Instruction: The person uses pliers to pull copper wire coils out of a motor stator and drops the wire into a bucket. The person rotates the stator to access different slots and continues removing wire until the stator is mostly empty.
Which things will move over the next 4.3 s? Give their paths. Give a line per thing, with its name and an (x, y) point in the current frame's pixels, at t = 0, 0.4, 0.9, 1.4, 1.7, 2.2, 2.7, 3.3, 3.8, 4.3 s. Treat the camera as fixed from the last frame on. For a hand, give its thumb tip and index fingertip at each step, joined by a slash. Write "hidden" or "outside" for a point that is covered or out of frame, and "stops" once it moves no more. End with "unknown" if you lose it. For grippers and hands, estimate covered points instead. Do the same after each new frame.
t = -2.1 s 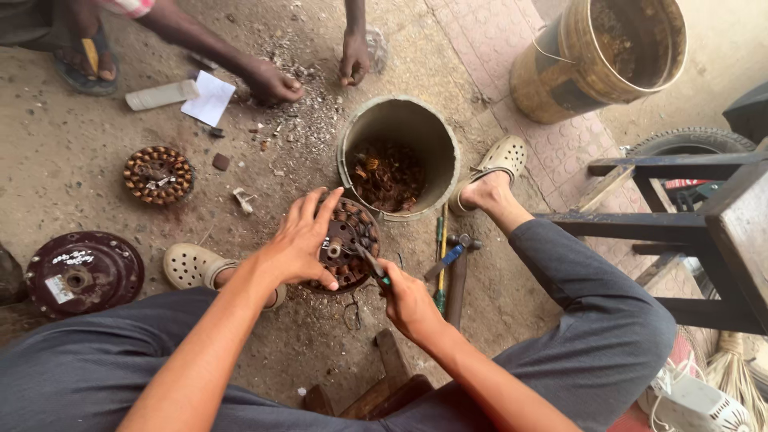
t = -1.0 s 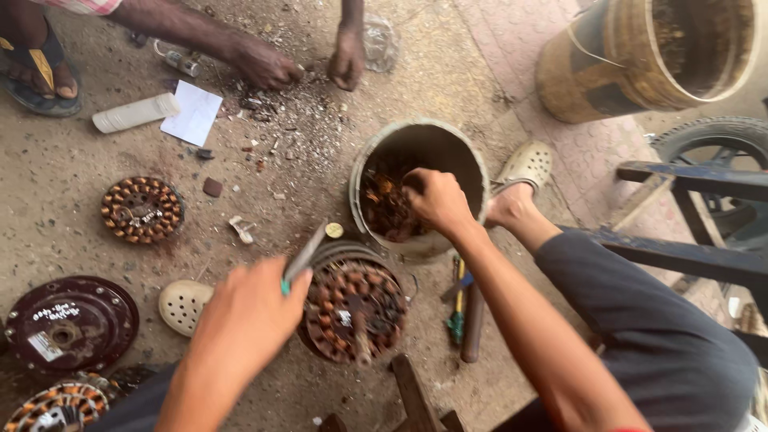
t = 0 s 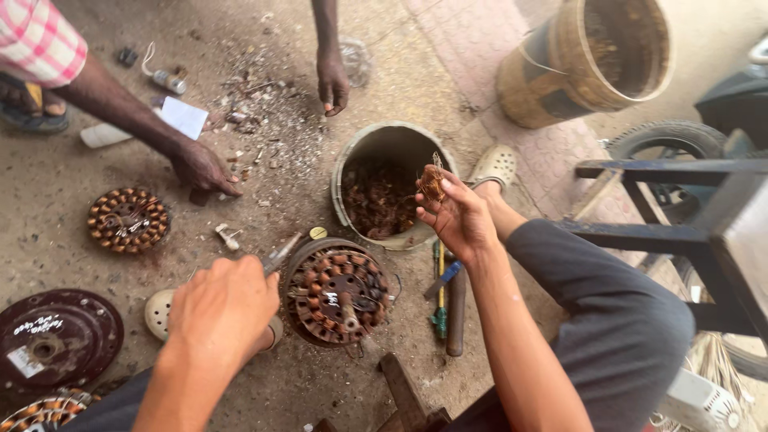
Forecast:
pliers with teal handles: (275, 260) (182, 211) (184, 205) (187, 204) (186, 204) (190, 210) (215, 228) (219, 254) (231, 229) (308, 135)
bundle of bright copper wire coils: (432, 184) (468, 223) (466, 241) (462, 247) (472, 244) hidden hidden hidden (444, 180) (398, 151)
left hand: (273, 275)/(249, 286) (200, 228)/(177, 252) (195, 223)/(169, 235) (199, 223)/(168, 232) (194, 224)/(164, 233) (199, 225)/(159, 249) (224, 237)/(187, 254) (227, 267)/(193, 280) (244, 243)/(204, 257) (355, 138)/(364, 132)
right hand: (443, 185)/(430, 170) (475, 219)/(474, 197) (478, 226)/(463, 224) (463, 232)/(455, 222) (470, 241)/(477, 222) (496, 209)/(494, 214) (422, 177)/(413, 168) (402, 192)/(408, 196) (451, 171)/(433, 177) (420, 160)/(406, 160)

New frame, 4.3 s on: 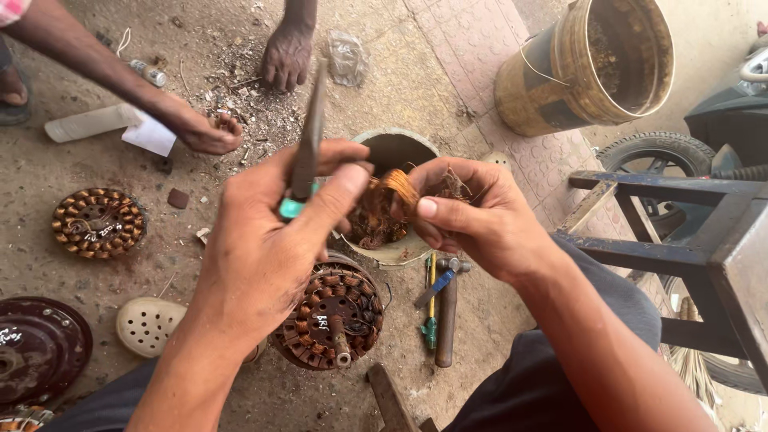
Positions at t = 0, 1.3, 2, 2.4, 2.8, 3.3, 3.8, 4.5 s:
pliers with teal handles: (301, 178) (181, 178) (125, 207) (112, 192) (160, 151) (202, 157) (190, 167) (198, 187)
bundle of bright copper wire coils: (402, 192) (233, 154) (183, 182) (161, 159) (207, 117) (244, 131) (229, 134) (229, 146)
dark brown clump of wire: hidden hidden hidden hidden (417, 195) (396, 187) (385, 180) (399, 180)
left hand: (355, 185)/(365, 171) (180, 120)/(226, 143) (110, 155)/(174, 152) (92, 133)/(157, 139) (149, 74)/(197, 83) (198, 89)/(242, 104) (179, 104)/(224, 111) (183, 118)/(223, 113)
right hand: (426, 205)/(410, 200) (402, 185)/(400, 181) (394, 193)/(396, 193) (396, 181)/(404, 187) (434, 186)/(420, 181) (402, 198)/(393, 172) (401, 194)/(383, 170) (414, 180)/(394, 175)

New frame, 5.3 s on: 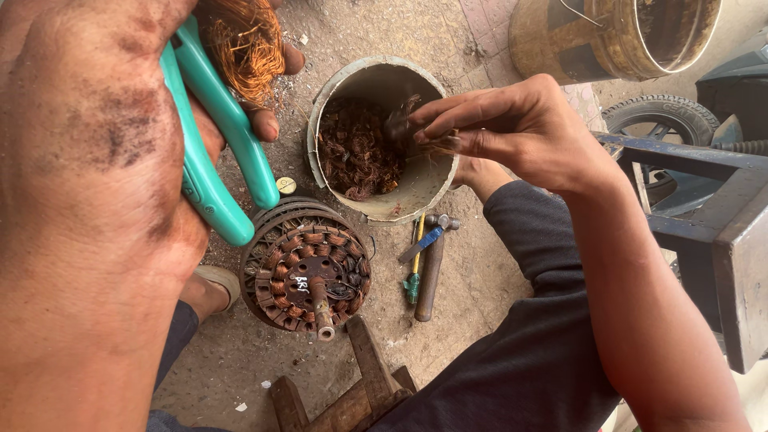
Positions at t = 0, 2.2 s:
right hand: (450, 142)/(431, 131) (404, 139)/(396, 124)

